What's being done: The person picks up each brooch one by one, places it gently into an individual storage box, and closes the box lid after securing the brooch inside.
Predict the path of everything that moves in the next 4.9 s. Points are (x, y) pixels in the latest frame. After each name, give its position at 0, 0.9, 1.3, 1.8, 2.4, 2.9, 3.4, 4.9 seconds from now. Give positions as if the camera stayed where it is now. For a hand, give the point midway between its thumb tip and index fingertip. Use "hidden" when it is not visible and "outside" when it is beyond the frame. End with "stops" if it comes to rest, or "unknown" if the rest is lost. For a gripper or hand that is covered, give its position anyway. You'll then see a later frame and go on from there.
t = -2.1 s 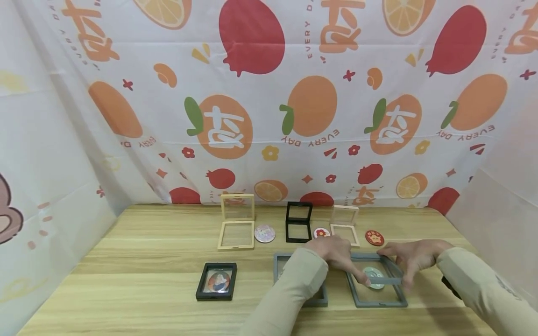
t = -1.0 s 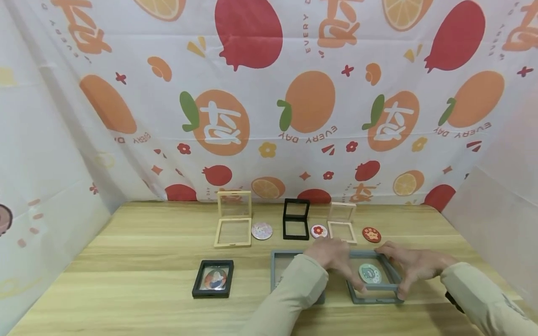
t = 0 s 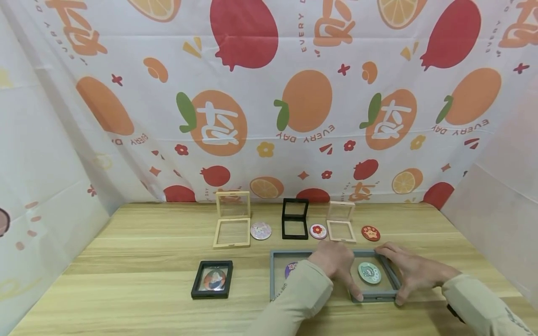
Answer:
left hand: (336, 288) (340, 290) (341, 290) (341, 291) (342, 294) (332, 270) (313, 256) (259, 249)
right hand: (371, 278) (369, 281) (369, 282) (370, 284) (372, 283) (359, 251) (335, 246) (292, 241)

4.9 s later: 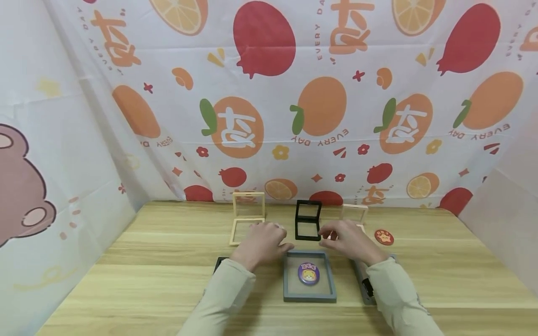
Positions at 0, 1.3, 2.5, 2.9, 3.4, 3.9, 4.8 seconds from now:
left hand: (273, 247) (245, 248) (228, 245) (225, 239) (221, 243) (219, 247) (215, 242)
right hand: (305, 240) (293, 236) (287, 237) (284, 237) (278, 237) (273, 236) (264, 235)

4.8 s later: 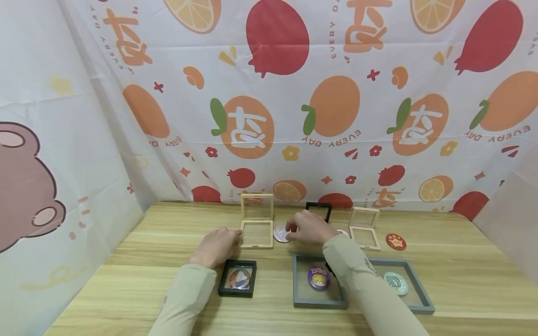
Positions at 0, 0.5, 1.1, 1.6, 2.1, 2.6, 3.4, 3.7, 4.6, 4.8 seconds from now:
right hand: (273, 237) (267, 235) (267, 233) (267, 236) (267, 237) (267, 234) (263, 237) (262, 237) (257, 238) (257, 238)

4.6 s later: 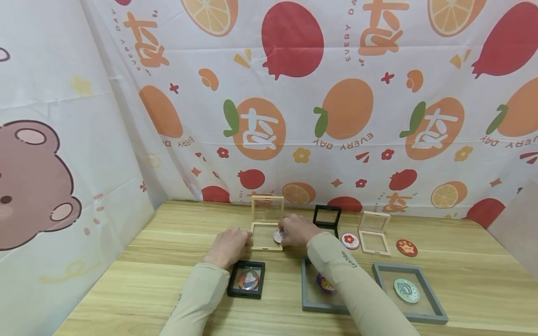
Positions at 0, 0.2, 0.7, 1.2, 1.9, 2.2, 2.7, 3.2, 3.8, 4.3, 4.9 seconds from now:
pale lilac round brooch: (282, 236) (281, 236) (278, 237) (274, 237) (269, 236) stops
left hand: (232, 247) (232, 246) (231, 247) (231, 248) (232, 248) (232, 248) (232, 249) (232, 249) (233, 251) (234, 229) (234, 217)
right hand: (266, 239) (266, 239) (263, 239) (262, 240) (255, 240) (254, 240) (251, 240) (253, 240) (255, 242) (267, 228) (274, 219)

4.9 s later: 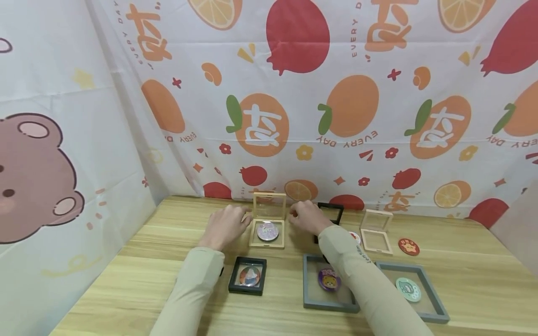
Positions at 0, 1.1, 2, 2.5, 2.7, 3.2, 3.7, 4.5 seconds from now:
left hand: (236, 214) (242, 199) (242, 206) (244, 224) stops
right hand: (275, 217) (271, 203) (266, 213) (263, 221) (264, 221) (263, 223) stops

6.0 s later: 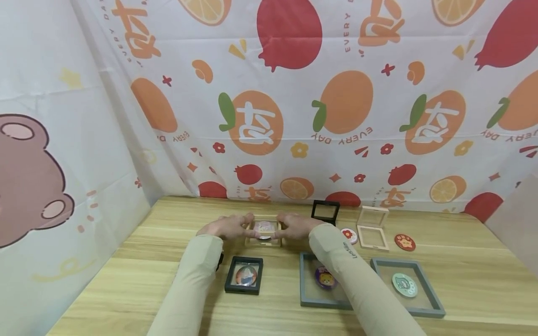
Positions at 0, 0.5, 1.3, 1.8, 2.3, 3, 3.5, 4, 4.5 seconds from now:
left hand: (244, 226) (240, 229) (240, 232) (239, 233) (239, 231) (239, 231) (242, 240) (256, 223) (270, 224)
right hand: (259, 235) (260, 227) (261, 230) (261, 232) (263, 239) (261, 237) (263, 227) (276, 221) (285, 223)

